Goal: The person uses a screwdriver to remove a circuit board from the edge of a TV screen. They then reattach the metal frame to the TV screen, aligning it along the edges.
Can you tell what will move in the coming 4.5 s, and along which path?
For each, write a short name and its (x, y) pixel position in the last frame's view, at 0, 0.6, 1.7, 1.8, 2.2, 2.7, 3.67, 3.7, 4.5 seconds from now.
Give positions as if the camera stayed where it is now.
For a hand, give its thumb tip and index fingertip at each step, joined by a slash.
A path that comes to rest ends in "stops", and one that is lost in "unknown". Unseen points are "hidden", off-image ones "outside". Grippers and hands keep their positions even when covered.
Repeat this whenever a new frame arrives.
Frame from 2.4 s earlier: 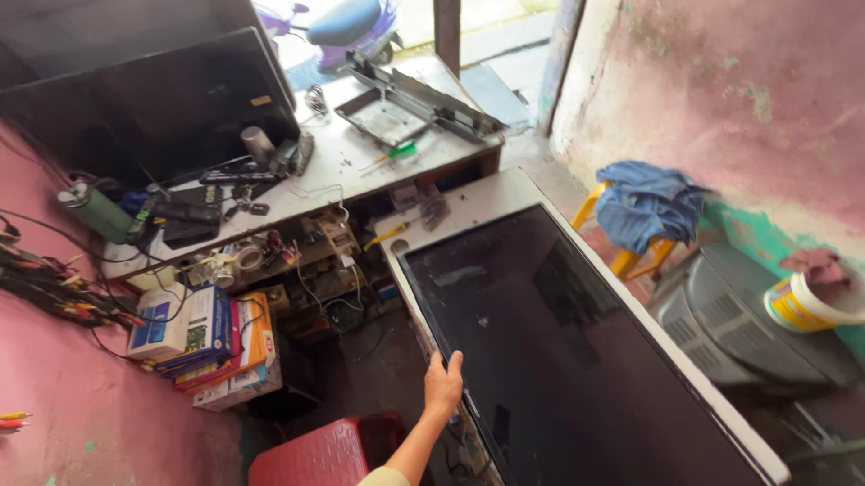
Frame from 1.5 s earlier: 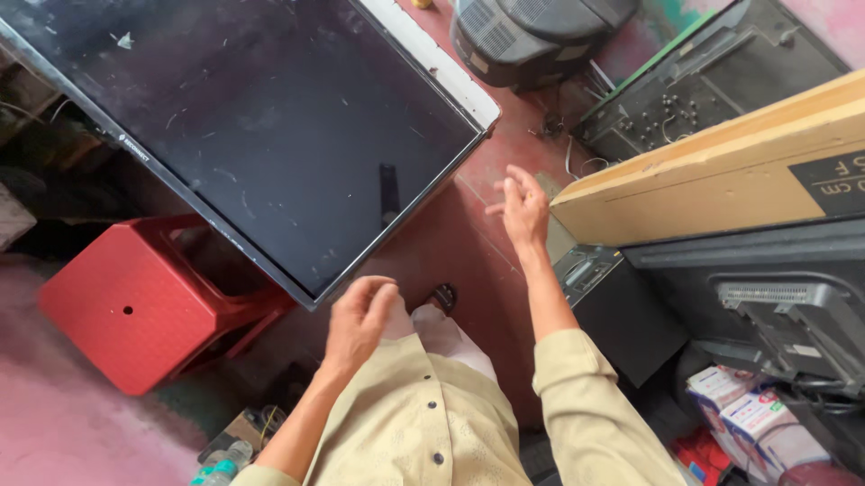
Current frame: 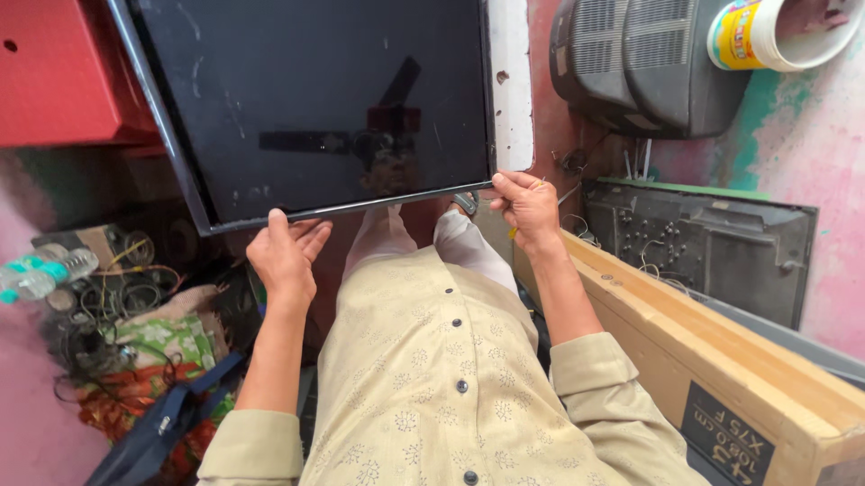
black flat-screen TV with frame: (304, 61) (316, 61) (326, 102) (325, 105) (330, 109) (329, 113) (322, 90) (323, 87) (321, 26)
left hand: (275, 212)/(301, 217) (277, 209)/(301, 210) (454, 176)/(464, 177) (455, 174)/(465, 175) (460, 169)/(465, 173) (469, 164)/(475, 184) (469, 165)/(477, 182) (468, 165)/(478, 181) (441, 168)/(444, 173)
right hand: (497, 176)/(492, 175) (493, 168)/(486, 171) (485, 165)/(485, 172) (486, 163)/(486, 170) (485, 162)/(486, 170) (481, 160)/(484, 176) (483, 166)/(485, 176) (482, 165)/(484, 175) (490, 155)/(491, 168)

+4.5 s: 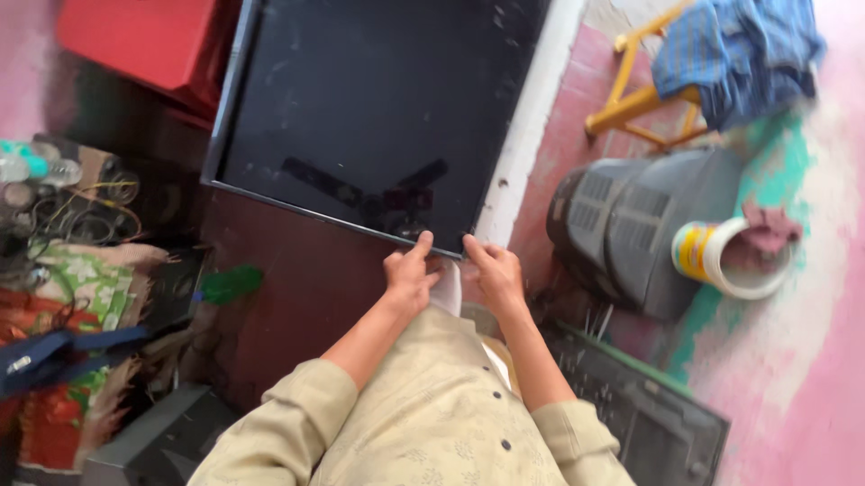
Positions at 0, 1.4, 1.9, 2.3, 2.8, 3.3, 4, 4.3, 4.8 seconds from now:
black flat-screen TV with frame: (385, 81) (440, 43) (448, 56) (443, 55) (444, 71) (445, 79) (443, 85) (443, 87) (452, 86)
small yellow screwdriver: hidden (548, 147) (539, 156) (530, 233) (523, 243) (522, 260) (508, 276) (518, 254) (517, 251)
left hand: (425, 231)/(426, 237) (336, 216)/(345, 220) (328, 210)/(343, 216) (452, 251)/(451, 252) (458, 252)/(458, 254) (457, 252)/(458, 251) (456, 254)/(459, 257) (439, 249)/(438, 255) (437, 247)/(441, 248)
right hand: (470, 239)/(466, 252) (507, 103)/(515, 113) (502, 112)/(516, 120) (476, 204)/(484, 214) (470, 224)/(479, 229) (466, 234)/(486, 234) (462, 246)/(473, 254) (466, 226)/(485, 229) (465, 231)/(486, 236)

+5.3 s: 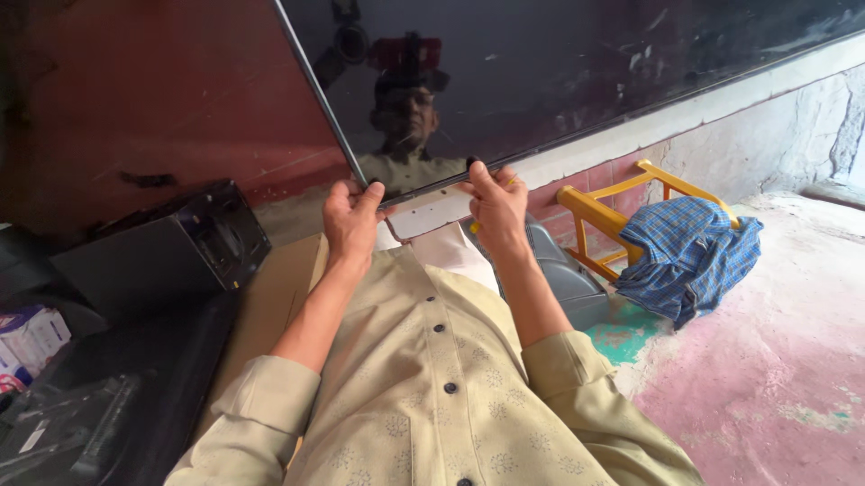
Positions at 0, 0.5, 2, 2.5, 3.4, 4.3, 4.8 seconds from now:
black flat-screen TV with frame: (554, 47) (528, 36) outside outside outside outside outside
small yellow screwdriver: (474, 227) (550, 203) (793, 124) (850, 85) hidden hidden outside
left hand: (378, 184)/(373, 184) (422, 196)/(423, 207) (630, 114)/(634, 123) (735, 72)/(742, 74) outside outside outside
right hand: (478, 161)/(485, 179) (574, 128)/(560, 143) (842, 41)/(809, 52) (851, 6)/(840, 22) outside outside outside

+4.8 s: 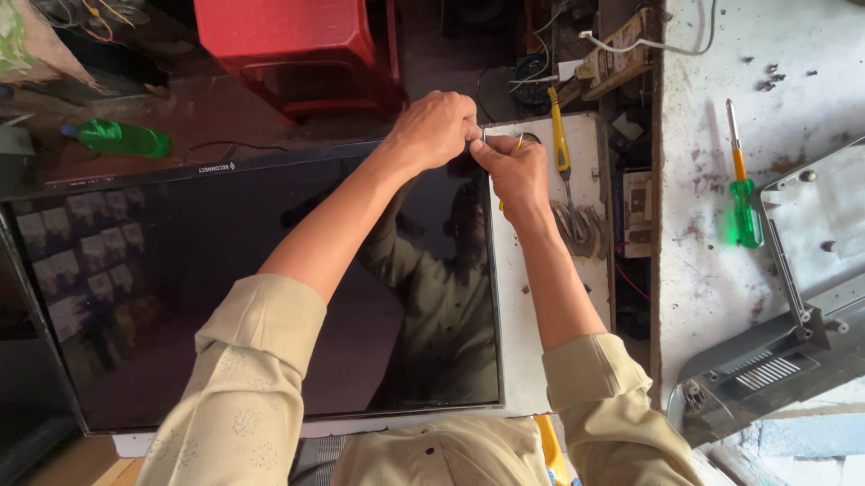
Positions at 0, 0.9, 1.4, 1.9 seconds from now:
black flat-screen TV with frame: (264, 290) (270, 288) (270, 285) (291, 258)
small yellow screwdriver: (501, 205) (515, 263) (529, 365) hidden
left hand: (473, 126)/(467, 131) (468, 133)/(454, 135) (482, 188)/(484, 180) (481, 300)/(485, 295)
right hand: (475, 140)/(474, 148) (479, 217)/(487, 217) (491, 312)/(489, 305) (483, 337)/(483, 335)

